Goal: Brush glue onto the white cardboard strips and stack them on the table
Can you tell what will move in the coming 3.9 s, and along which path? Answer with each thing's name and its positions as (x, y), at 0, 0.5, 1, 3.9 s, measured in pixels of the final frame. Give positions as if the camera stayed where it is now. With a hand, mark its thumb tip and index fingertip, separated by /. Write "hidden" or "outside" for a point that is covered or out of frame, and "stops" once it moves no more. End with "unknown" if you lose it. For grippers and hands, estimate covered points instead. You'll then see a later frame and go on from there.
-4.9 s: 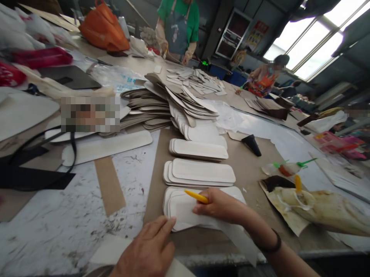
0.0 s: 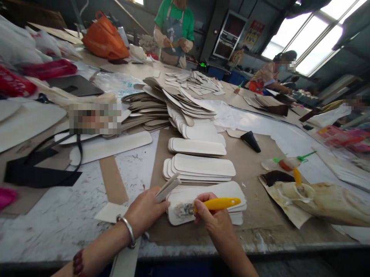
yellow-handled glue brush: (212, 205) (261, 202) (213, 228) (191, 188)
bundle of thin white strips: (151, 203) (157, 198) (157, 195) (166, 255)
left hand: (167, 203)/(163, 203) (167, 202)/(164, 205) (168, 201)/(163, 205) (154, 234)/(162, 240)
right hand: (195, 199)/(196, 203) (247, 192)/(246, 194) (196, 220)/(194, 214) (189, 200)/(196, 205)

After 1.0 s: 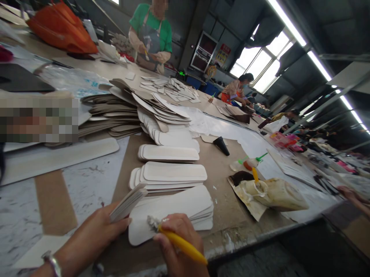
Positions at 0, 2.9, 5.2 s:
yellow-handled glue brush: (178, 241) (161, 199) (217, 190)
bundle of thin white strips: (119, 213) outside (126, 268)
left hand: (132, 218)/(126, 223) (110, 264)/(122, 268) (116, 247)/(127, 245)
right hand: (161, 235)/(159, 229) (157, 213)/(165, 216) (207, 194)/(211, 200)

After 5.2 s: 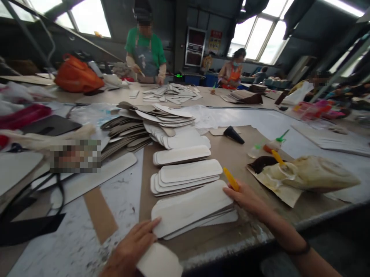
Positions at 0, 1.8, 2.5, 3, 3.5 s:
yellow-handled glue brush: (232, 181) (234, 163) hidden hidden (245, 185)
bundle of thin white strips: (159, 262) (131, 187) (130, 178) (138, 193) (147, 209)
rounded white cardboard strip: (193, 208) (184, 182) (182, 171) (193, 165) (193, 165)
left hand: (147, 244)/(156, 242) (146, 182)/(147, 188) (146, 180)/(149, 180) unknown
right hand: (223, 187)/(228, 192) (218, 166)/(222, 174) unknown

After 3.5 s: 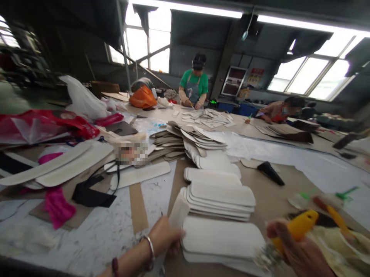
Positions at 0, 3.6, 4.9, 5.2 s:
yellow-handled glue brush: (288, 237) (203, 222) (244, 230) (242, 230)
bundle of thin white strips: (176, 219) outside hidden hidden
left hand: (187, 230)/(181, 241) (173, 263)/outside unknown
right hand: (271, 223)/(263, 238) (199, 238)/(207, 241) (253, 235)/(249, 236) (249, 234)/(247, 236)

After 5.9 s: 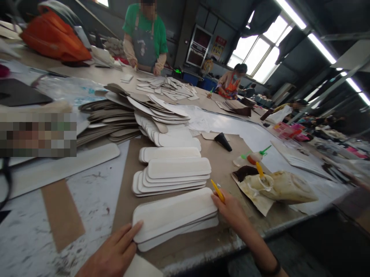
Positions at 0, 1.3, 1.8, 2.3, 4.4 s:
yellow-handled glue brush: (219, 192) (231, 195) (222, 203) (227, 204) (226, 190)
bundle of thin white strips: (142, 269) (94, 236) (92, 235) (90, 233) (105, 217)
rounded white cardboard strip: (175, 213) (170, 213) (161, 220) (168, 219) (173, 205)
left hand: (121, 249)/(139, 246) (121, 220)/(114, 223) unknown
right hand: (215, 195)/(216, 200) (214, 198)/(219, 204) (206, 206)/(200, 203) (209, 207)/(210, 220) (210, 192)/(212, 202)

